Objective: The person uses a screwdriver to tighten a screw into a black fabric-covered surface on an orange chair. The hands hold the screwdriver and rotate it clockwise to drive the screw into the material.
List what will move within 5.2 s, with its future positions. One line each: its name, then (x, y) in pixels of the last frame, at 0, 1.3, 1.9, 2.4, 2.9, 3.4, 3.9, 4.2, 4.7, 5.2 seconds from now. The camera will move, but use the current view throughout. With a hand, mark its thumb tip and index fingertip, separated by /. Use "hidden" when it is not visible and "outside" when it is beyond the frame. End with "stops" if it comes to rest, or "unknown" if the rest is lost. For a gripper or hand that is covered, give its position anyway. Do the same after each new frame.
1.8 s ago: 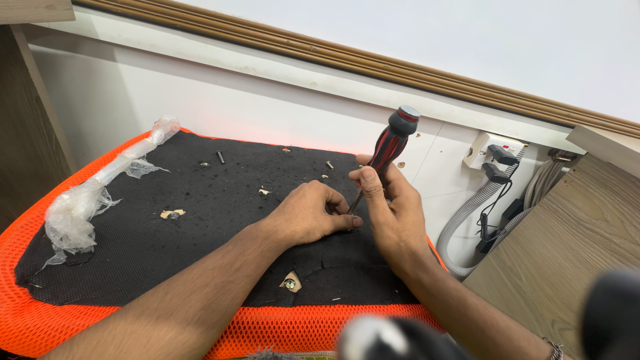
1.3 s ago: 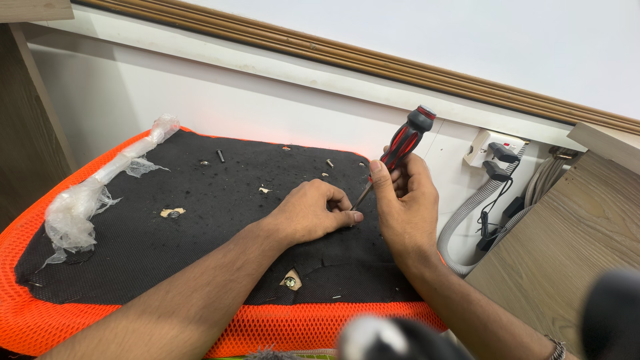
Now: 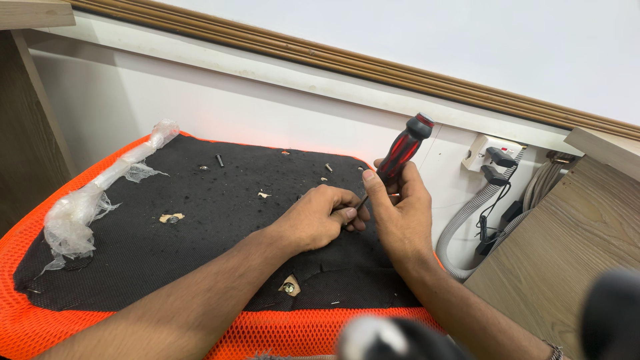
left hand: (357, 210)/(366, 219) (362, 216)/(365, 224) (360, 212)/(372, 213) (356, 213)/(345, 212) (362, 213)/(358, 212) (358, 215)/(358, 215) (363, 211)/(369, 213) (363, 218)/(350, 217) (362, 210)/(368, 215) (367, 214)/(346, 212)

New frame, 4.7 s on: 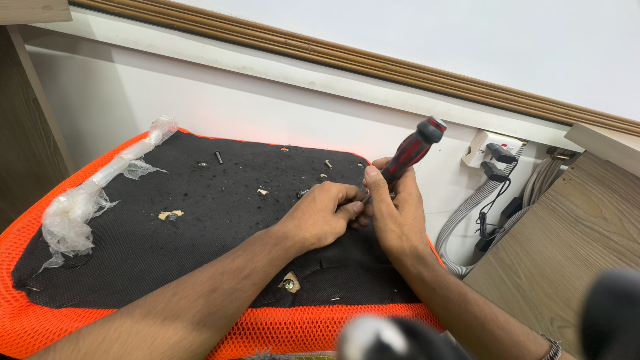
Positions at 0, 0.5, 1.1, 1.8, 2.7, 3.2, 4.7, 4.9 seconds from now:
red and black screwdriver: (397, 167) (387, 161) (395, 171) (379, 163) (373, 158) (371, 165) (395, 171) (383, 167)
left hand: (362, 207)/(367, 212) (367, 211)/(345, 209) (362, 217)/(348, 218) (356, 206)/(356, 213) (355, 210)/(346, 212) (351, 218)/(346, 215) (355, 249)/(340, 219) (355, 249)/(338, 217)
right hand: (374, 171)/(374, 172) (365, 172)/(367, 174) (367, 171)/(372, 165) (360, 171)/(357, 186) (352, 170)/(365, 172) (354, 171)/(364, 179) (377, 169)/(380, 171) (365, 179)/(371, 180)

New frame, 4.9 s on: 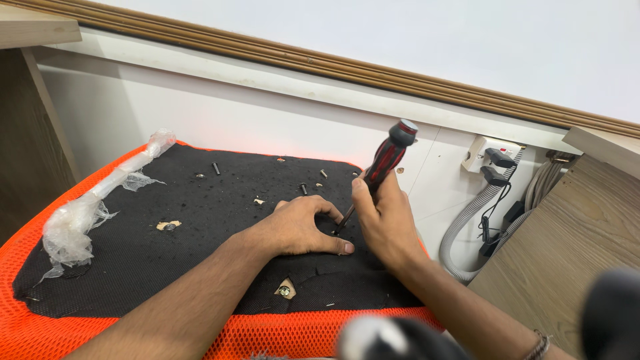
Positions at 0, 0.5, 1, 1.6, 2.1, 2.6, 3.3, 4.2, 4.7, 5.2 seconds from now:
red and black screwdriver: (376, 175) (398, 178) (398, 180) (384, 183) (409, 180) (438, 181) (433, 185) (384, 180) (378, 178) (389, 186)
left hand: (351, 256)/(334, 225) (347, 258)/(335, 229) (348, 259)/(336, 230) (349, 259)/(334, 227) (347, 259)/(336, 227) (335, 235)/(329, 219) (309, 205)/(304, 183) (312, 217)/(315, 218) (317, 225)/(322, 221) (342, 242)/(333, 238)
right hand: (358, 187)/(365, 188) (377, 176)/(375, 182) (379, 180)/(377, 185) (365, 185)/(364, 196) (390, 177)/(380, 186) (419, 175)/(405, 184) (415, 177)/(399, 187) (362, 181)/(360, 199) (359, 174)/(359, 183) (397, 128)/(411, 154)

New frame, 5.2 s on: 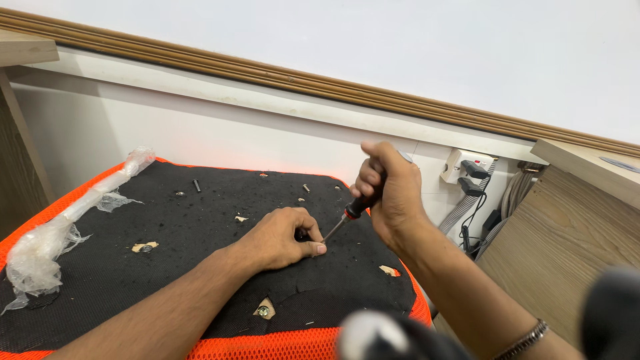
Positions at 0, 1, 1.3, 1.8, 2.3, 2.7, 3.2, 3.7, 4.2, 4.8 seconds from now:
left hand: (324, 254)/(315, 250) (334, 236)/(336, 237) (335, 240)/(329, 244) (336, 239)/(334, 243) (335, 240)/(335, 245) (336, 242)/(335, 246) (337, 244)/(333, 243) (337, 245)/(332, 244) (337, 247)/(329, 247) (336, 251)/(325, 251)
right hand: (372, 141)/(387, 165) (361, 184)/(365, 184) (352, 188)/(366, 190) (363, 172)/(379, 161) (381, 132)/(383, 146) (409, 124)/(396, 151) (376, 106)/(389, 153) (393, 126)/(387, 154) (395, 136)/(389, 150) (363, 122)/(388, 158)

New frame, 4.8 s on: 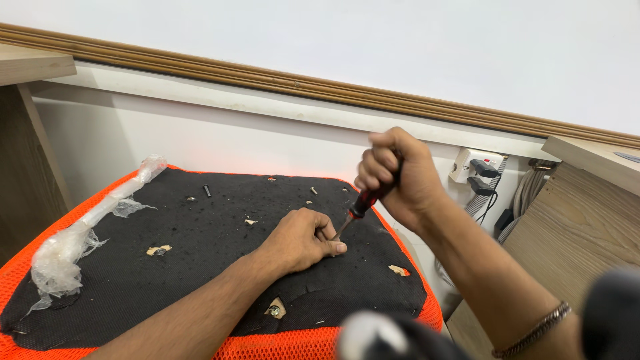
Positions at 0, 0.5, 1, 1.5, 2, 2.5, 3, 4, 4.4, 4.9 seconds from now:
red and black screwdriver: (370, 194) (371, 191) (368, 188) (371, 188) (372, 194) (370, 185) (362, 197) (374, 190) (372, 192) (356, 200)
left hand: (343, 251)/(331, 251) (344, 237)/(337, 242) (345, 242)/(329, 243) (346, 246)/(329, 249) (347, 252)/(330, 252) (345, 238)/(336, 242) (346, 244)/(331, 247) (346, 240)/(336, 244) (344, 243)/(332, 247) (344, 248)/(329, 250)
right hand: (368, 124)/(393, 158) (398, 129)/(391, 156) (385, 125)/(381, 159) (395, 127)/(391, 152) (372, 113)/(391, 156) (398, 137)/(391, 155) (356, 133)/(390, 162) (408, 134)/(399, 157) (402, 124)/(396, 155) (339, 133)/(375, 175)

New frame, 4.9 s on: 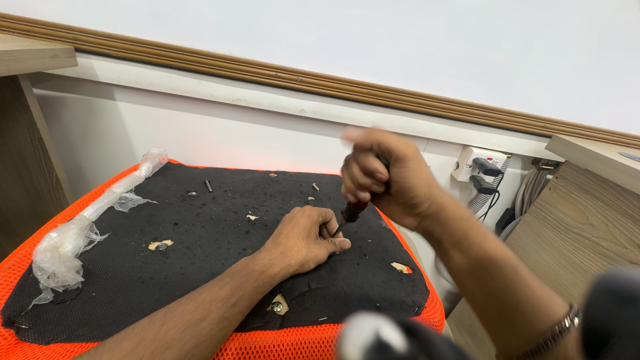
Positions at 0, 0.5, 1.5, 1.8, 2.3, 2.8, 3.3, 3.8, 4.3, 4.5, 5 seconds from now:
red and black screwdriver: (360, 198) (357, 202) (358, 199) (362, 198) (367, 195) (371, 188) (354, 201) (364, 196) (360, 184) (362, 182) (353, 182)
right hand: (343, 130)/(379, 172) (339, 148)/(379, 183) (359, 137)/(371, 178) (370, 134)/(380, 171) (364, 133)/(396, 163) (376, 147)/(390, 156) (321, 163)/(357, 175) (372, 125)/(372, 160) (346, 138)/(367, 156) (354, 135)/(365, 148) (331, 144)/(331, 152)

